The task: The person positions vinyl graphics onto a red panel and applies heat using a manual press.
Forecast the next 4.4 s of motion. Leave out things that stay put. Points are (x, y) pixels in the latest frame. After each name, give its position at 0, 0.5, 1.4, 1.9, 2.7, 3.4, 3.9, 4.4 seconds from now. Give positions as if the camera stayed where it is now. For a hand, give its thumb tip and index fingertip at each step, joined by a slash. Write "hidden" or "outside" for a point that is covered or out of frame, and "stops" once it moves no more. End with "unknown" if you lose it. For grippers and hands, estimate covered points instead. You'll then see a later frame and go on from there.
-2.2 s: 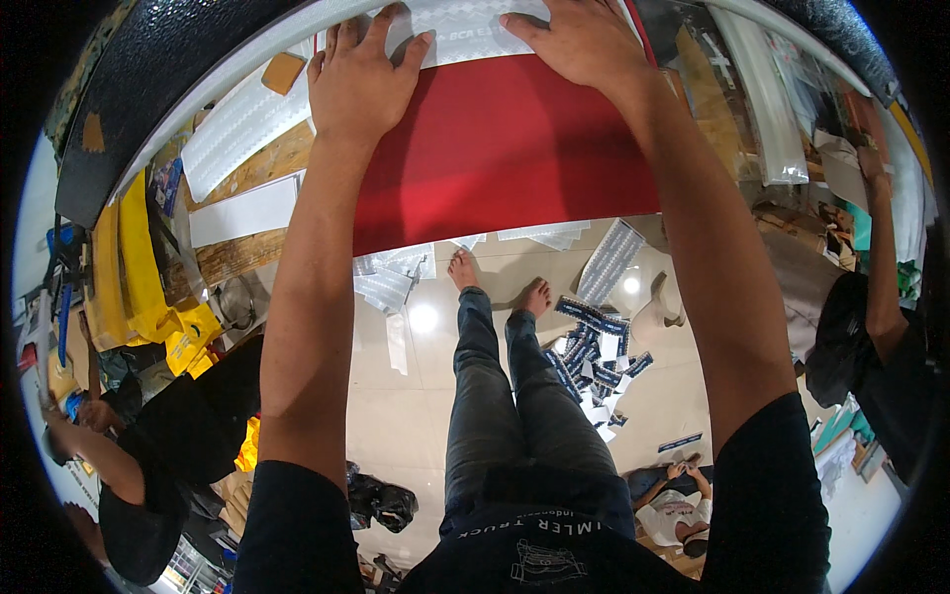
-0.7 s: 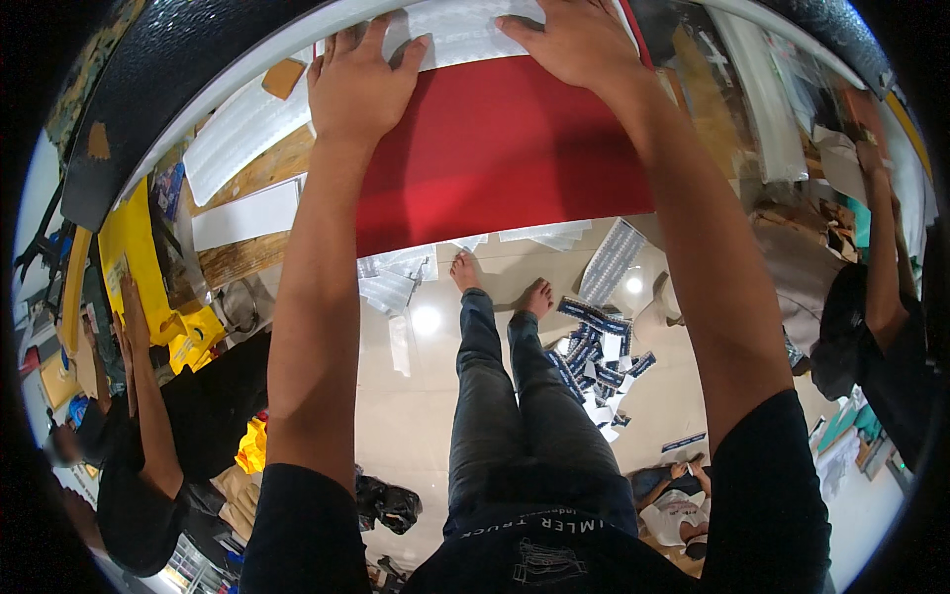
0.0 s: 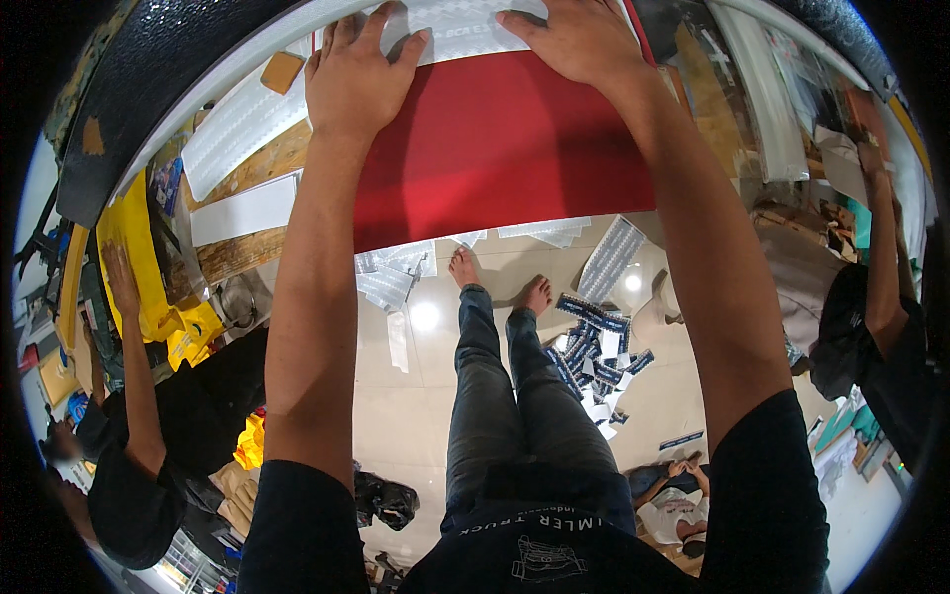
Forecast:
translucent printed transfer sheet: (466, 28) (461, 22) (481, 23) (488, 22) (482, 29) (479, 29) (471, 30) (469, 33)
left hand: (423, 39)/outside (415, 39)/(390, 1) (369, 65)/(363, 19) (369, 68)/(367, 20) (351, 65)/(363, 15) (357, 59)/(360, 16) (383, 50)/(370, 12) (411, 55)/(364, 13)
right hand: (513, 15)/(546, 1) (508, 11)/outside (593, 31)/outside (604, 36)/outside (608, 39)/outside (595, 29)/outside (552, 24)/outside (536, 30)/outside

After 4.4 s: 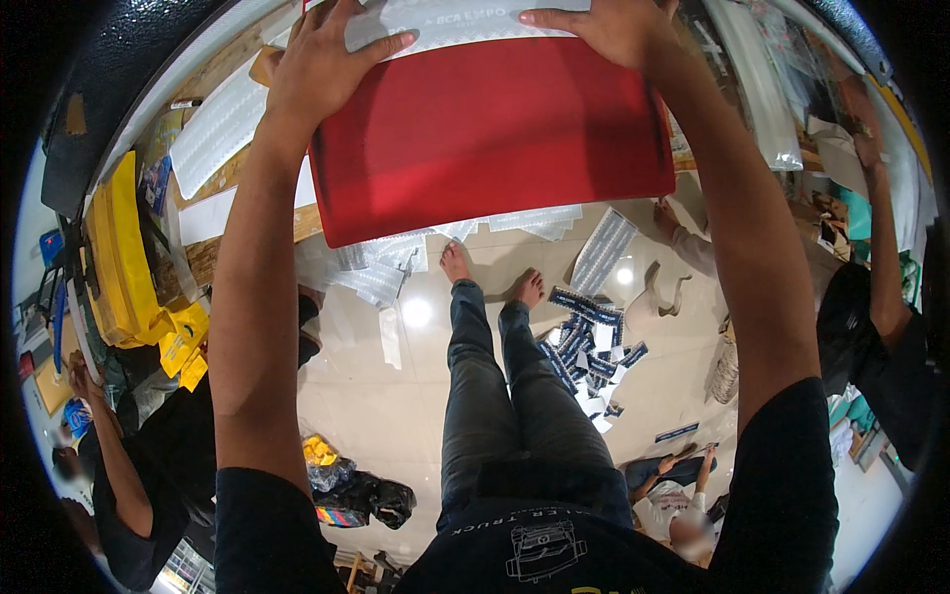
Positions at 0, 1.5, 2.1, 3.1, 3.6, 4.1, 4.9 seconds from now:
translucent printed transfer sheet: (463, 21) (469, 37) (475, 55) stops
white paper strip: (208, 217) (208, 217) (232, 198) (218, 188) (161, 194) (276, 283) (472, 175)
left hand: (405, 42)/(358, 0) (370, 28)/outside (280, 241)/(258, 204) (237, 213)/(216, 167) (187, 222)/(155, 187) (309, 324)/(299, 248) (340, 176)/(339, 161)
right hand: (532, 17)/outside outside (620, 414)/(619, 406) (529, 284)/(537, 261) (327, 276)/(340, 241) (391, 234)/(391, 201) (638, 157)/(640, 155)

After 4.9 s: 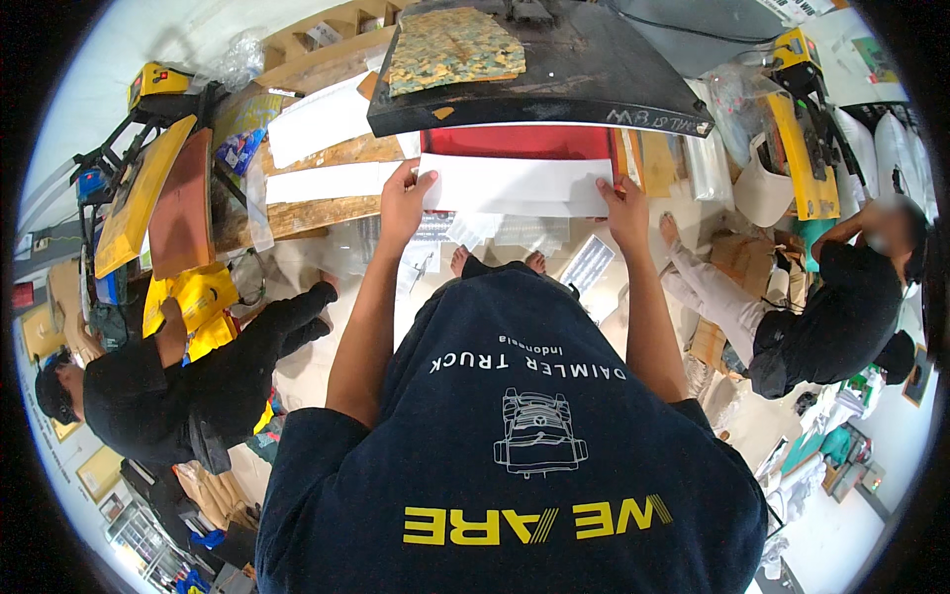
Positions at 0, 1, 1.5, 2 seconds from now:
white paper strip: (515, 184) (516, 146) stops
left hand: (435, 175)/(431, 167) (432, 151)/(422, 132) stops
right hand: (599, 185)/(602, 185) (595, 148)/(605, 130) stops

